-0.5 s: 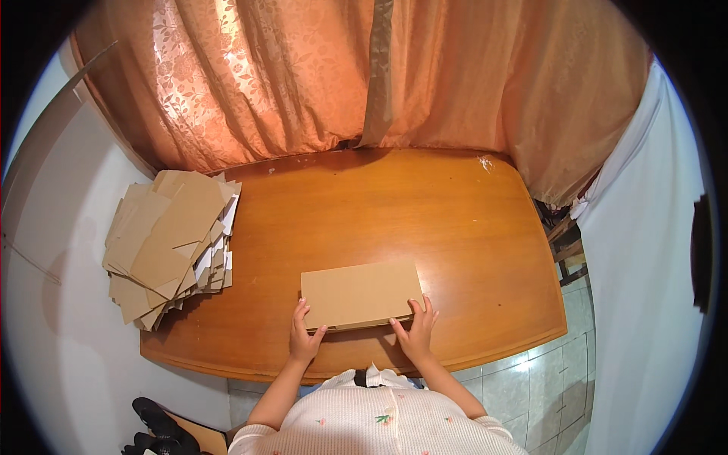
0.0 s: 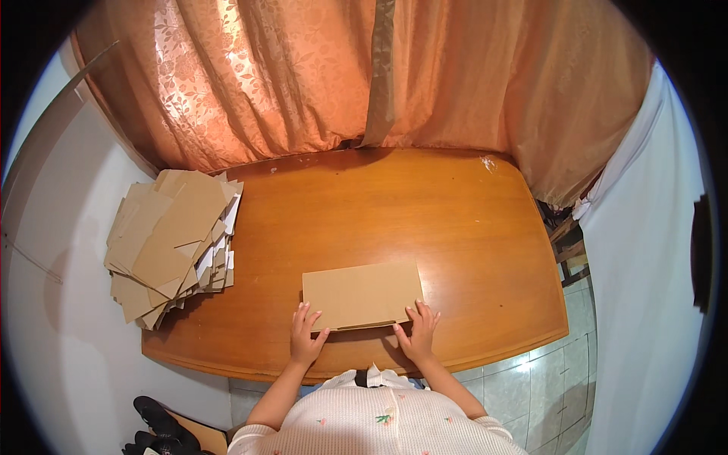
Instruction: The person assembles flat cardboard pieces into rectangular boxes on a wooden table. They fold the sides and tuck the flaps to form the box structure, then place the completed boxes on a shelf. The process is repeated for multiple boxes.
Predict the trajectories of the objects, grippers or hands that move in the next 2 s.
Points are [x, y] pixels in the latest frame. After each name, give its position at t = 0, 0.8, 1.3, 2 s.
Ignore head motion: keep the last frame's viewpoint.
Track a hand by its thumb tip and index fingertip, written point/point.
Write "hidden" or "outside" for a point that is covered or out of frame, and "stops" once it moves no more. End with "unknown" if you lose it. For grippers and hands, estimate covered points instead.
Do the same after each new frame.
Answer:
left hand: [329, 329]/[319, 313] [356, 320]/[359, 305] [347, 318]/[344, 308] [340, 332]/[328, 312]
right hand: [394, 327]/[408, 308] [388, 288]/[395, 266] [400, 288]/[413, 277] [390, 343]/[395, 323]

